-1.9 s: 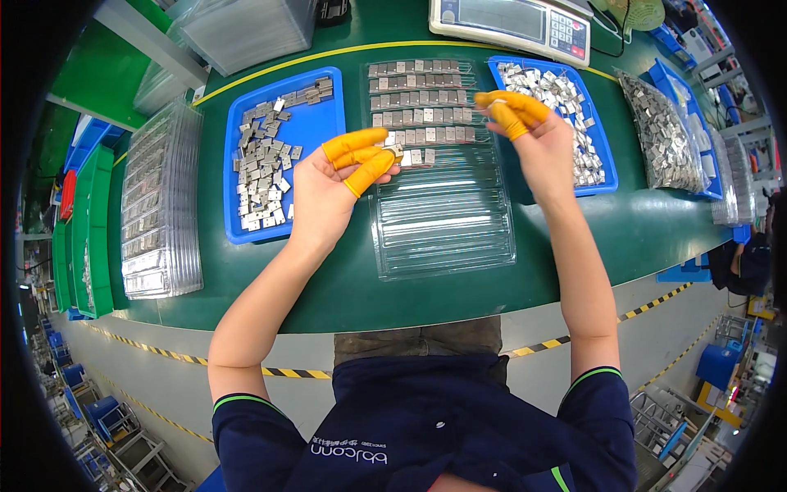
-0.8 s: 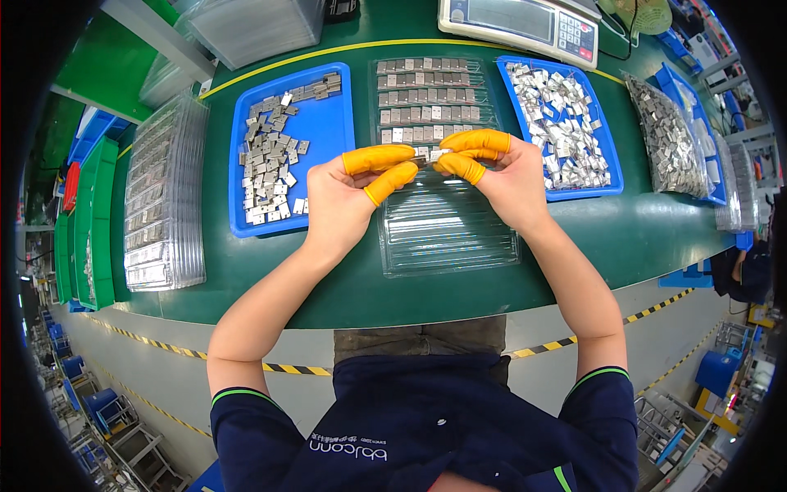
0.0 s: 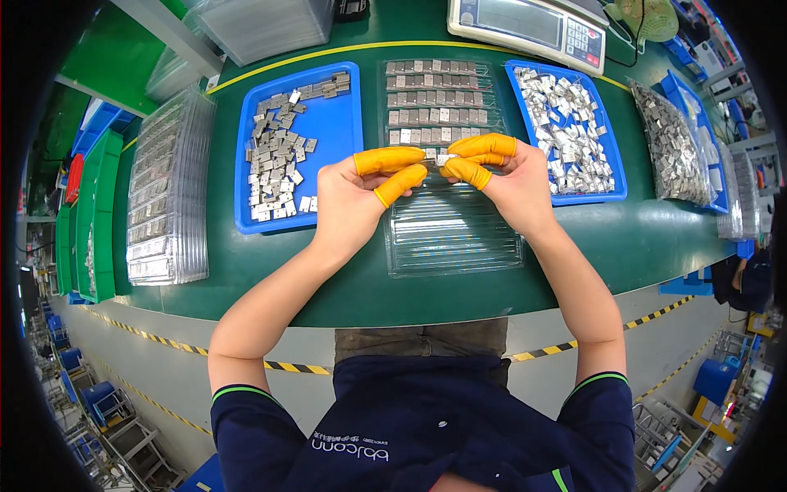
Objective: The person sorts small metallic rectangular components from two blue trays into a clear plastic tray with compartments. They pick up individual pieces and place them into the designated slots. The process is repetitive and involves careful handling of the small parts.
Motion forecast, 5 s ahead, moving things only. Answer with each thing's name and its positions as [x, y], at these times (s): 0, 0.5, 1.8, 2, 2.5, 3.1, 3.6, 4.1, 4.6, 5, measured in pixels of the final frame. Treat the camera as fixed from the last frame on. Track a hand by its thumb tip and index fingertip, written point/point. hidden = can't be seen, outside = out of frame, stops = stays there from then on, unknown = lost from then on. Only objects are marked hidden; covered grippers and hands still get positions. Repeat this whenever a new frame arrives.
small rectangular metal shell: [430, 161] [438, 188] [424, 182] [420, 178] [456, 157] stops
small white connector insert: [444, 160] [451, 190] hidden hidden hidden hidden hidden hidden hidden hidden
small rectangular metal shell: hidden hidden hidden hidden hidden hidden [320, 146] [342, 146] [342, 127] [401, 141]
small white connector insert: hidden hidden hidden hidden hidden hidden hidden hidden [547, 99] [496, 118]
left hand: [416, 174]/[414, 154] [422, 191]/[426, 170] [417, 184]/[411, 175] [413, 182]/[409, 172] [401, 162]/[407, 158] [330, 121]/[314, 93] [317, 151]/[304, 135] [341, 156]/[337, 138] [343, 134]/[337, 121] [385, 146]/[387, 129]
right hand: [454, 169]/[454, 153] [448, 204]/[442, 174] [436, 198]/[437, 166] [443, 193]/[437, 163] [475, 163]/[475, 150] [519, 127]/[517, 106] [553, 128]/[556, 118] [556, 114]/[562, 102] [547, 103]/[553, 91] [491, 125]/[487, 104]

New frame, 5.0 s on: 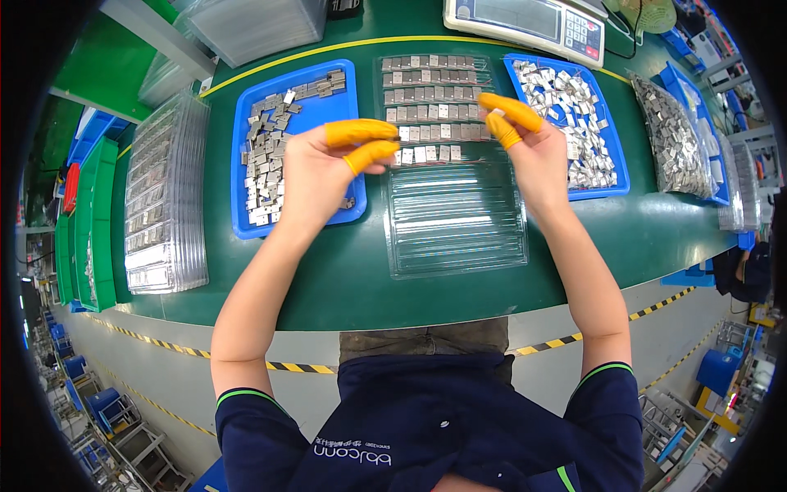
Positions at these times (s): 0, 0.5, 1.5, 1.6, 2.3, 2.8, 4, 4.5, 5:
small rectangular metal shell: [398, 139] [411, 152] [441, 193] [438, 191] [480, 151] [465, 153] stops
small white connector insert: [496, 113] [433, 154] [452, 192] [448, 190] hidden hidden hidden hidden hidden
small rectangular metal shell: hidden hidden hidden hidden hidden hidden [321, 167] [430, 145] [441, 181]
small white connector insert: hidden hidden hidden hidden hidden hidden [597, 109] [571, 87] [454, 172]
left hand: [383, 145]/[384, 128] [405, 159]/[405, 138] [432, 202]/[435, 178] [431, 202]/[434, 177] [466, 256]/[480, 225] [437, 217]/[450, 202] [324, 178]/[315, 162] [422, 161]/[422, 134] [433, 191]/[430, 167]
right hand: [490, 120]/[486, 99] [446, 161]/[443, 143] [450, 199]/[447, 172] [447, 199]/[445, 173] [493, 157]/[494, 144] [492, 151]/[489, 132] [600, 120]/[605, 110] [576, 95]/[576, 84] [467, 174]/[464, 150]

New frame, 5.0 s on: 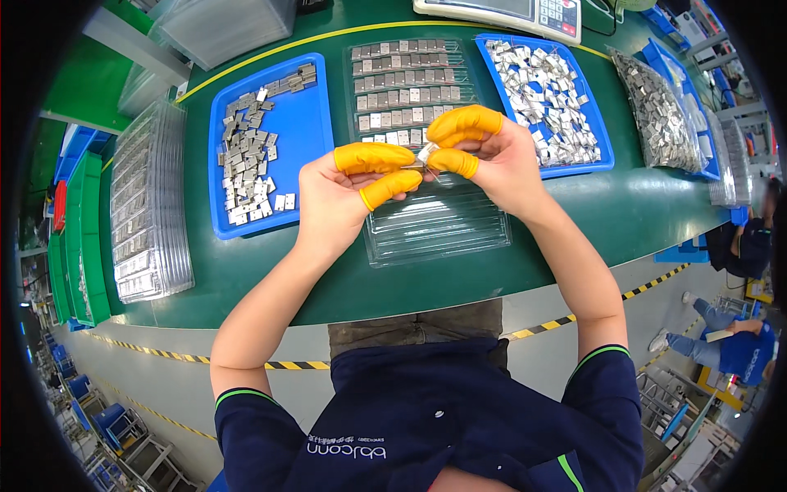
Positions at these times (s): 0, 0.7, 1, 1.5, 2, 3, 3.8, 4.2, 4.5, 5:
small rectangular metal shell: [414, 165] [400, 147] [399, 151] [401, 158] [397, 148] [419, 183] [449, 136] stops
small white connector insert: [427, 154] [420, 142] [415, 147] [413, 151] [412, 149] [425, 183] hidden hidden hidden hidden
small rectangular metal shell: hidden hidden hidden hidden hidden hidden hidden [275, 139] [277, 132] [345, 130]
left hand: [406, 175]/[402, 152] [391, 162]/[387, 138] [392, 167]/[389, 142] [398, 173]/[394, 149] [388, 161]/[383, 138] [408, 193]/[407, 175] [243, 124]/[244, 111] [272, 159]/[262, 144] [276, 148]/[270, 137] [333, 125]/[334, 115]
right hand: [440, 155]/[435, 131] [437, 143]/[425, 129] [434, 147]/[423, 133] [429, 152]/[421, 138] [429, 152]/[424, 134] [427, 198]/[423, 171] [469, 140]/[462, 130] [539, 106]/[547, 89] [543, 107]/[549, 96] [541, 93]/[552, 88]

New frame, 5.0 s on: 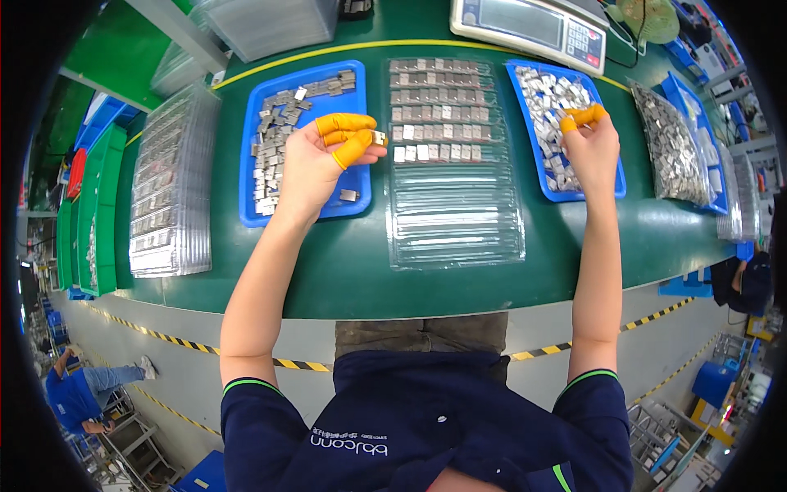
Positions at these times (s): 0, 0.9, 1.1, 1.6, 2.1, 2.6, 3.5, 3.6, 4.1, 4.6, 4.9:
small rectangular metal shell: [379, 138] [421, 145] [436, 156] [436, 161] [438, 164] [442, 192] [482, 154] stops
small white connector insert: [563, 116] [495, 121] [453, 157] [451, 163] [452, 165] [451, 193] hidden hidden hidden hidden hidden
small rectangular metal shell: [349, 196] [349, 196] [349, 196] [349, 196] [349, 196] [349, 196] [349, 196] [349, 196] [349, 196] [352, 199] [363, 212]
left hand: [369, 132]/[370, 122] [413, 156]/[411, 136] [425, 166]/[423, 145] [425, 172]/[423, 149] [428, 178]/[426, 154] [428, 198]/[431, 178] [463, 279]/[487, 225] [464, 278]/[487, 224] [323, 184]/[322, 168] [338, 207]/[336, 191] [347, 217]/[347, 200]
right hand: [562, 121]/[573, 117] [505, 130]/[503, 113] [464, 161]/[465, 145] [463, 169]/[463, 152] [464, 170]/[465, 155] [451, 203]/[446, 181] [496, 159]/[495, 149] [496, 161]/[494, 151] [558, 134]/[558, 124] [563, 128]/[571, 109] [564, 128]/[573, 117]

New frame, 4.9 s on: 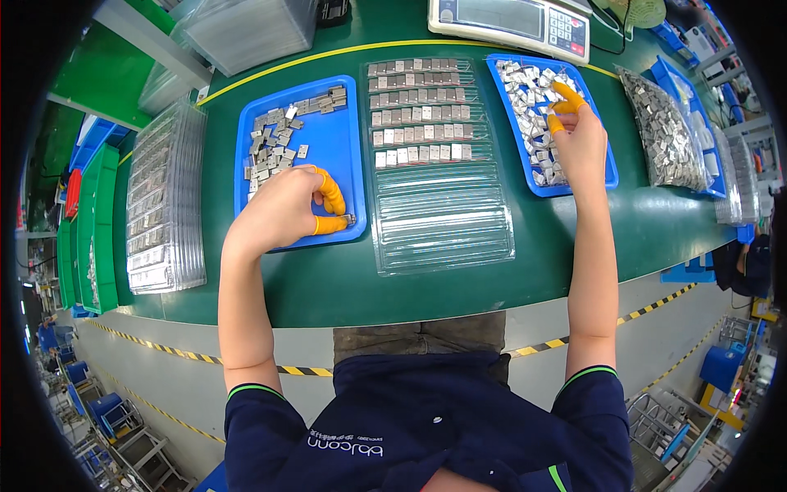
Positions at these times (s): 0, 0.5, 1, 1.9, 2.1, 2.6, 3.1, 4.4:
small rectangular metal shell: [349, 219] [348, 194] [322, 151] [424, 151] [424, 152] [436, 180] hidden [439, 163]
small white connector insert: hidden [538, 121] [552, 101] [441, 151] [438, 151] [446, 183] hidden hidden
left hand: [335, 223]/[334, 207] [341, 200]/[339, 187] [324, 163]/[314, 147] [418, 159]/[417, 143] [419, 161]/[416, 146] [425, 188]/[430, 169] [426, 171]/[425, 167] [429, 185]/[428, 166]
right hand: [553, 121]/[562, 109] [543, 136]/[544, 118] [547, 105]/[557, 98] [458, 158]/[457, 138] [455, 163]/[455, 141] [447, 196]/[443, 178] [442, 182]/[443, 154] [456, 191]/[447, 174]

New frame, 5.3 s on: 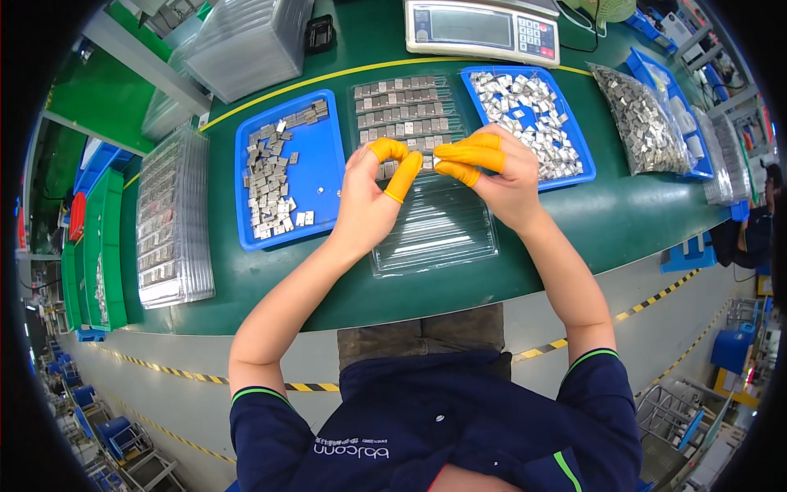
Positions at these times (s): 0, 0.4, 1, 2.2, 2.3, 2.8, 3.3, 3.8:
blue plastic tray of gray metal shells: [290, 169] [290, 169] [290, 169] [290, 169] [290, 169] [290, 169] [273, 156] [288, 171]
small rectangular metal shell: [429, 161] [449, 143] [459, 163] stops
left hand: [417, 166]/[409, 160] [444, 152]/[442, 152] [460, 217]/[448, 167] [421, 184]/[421, 153] [329, 162]/[326, 152] [309, 190]/[281, 154] [269, 219]/[273, 196] [293, 245]/[297, 225]
right hand: [448, 172]/[445, 150] [467, 160]/[466, 141] [489, 166]/[475, 154] [518, 134]/[524, 119] stops

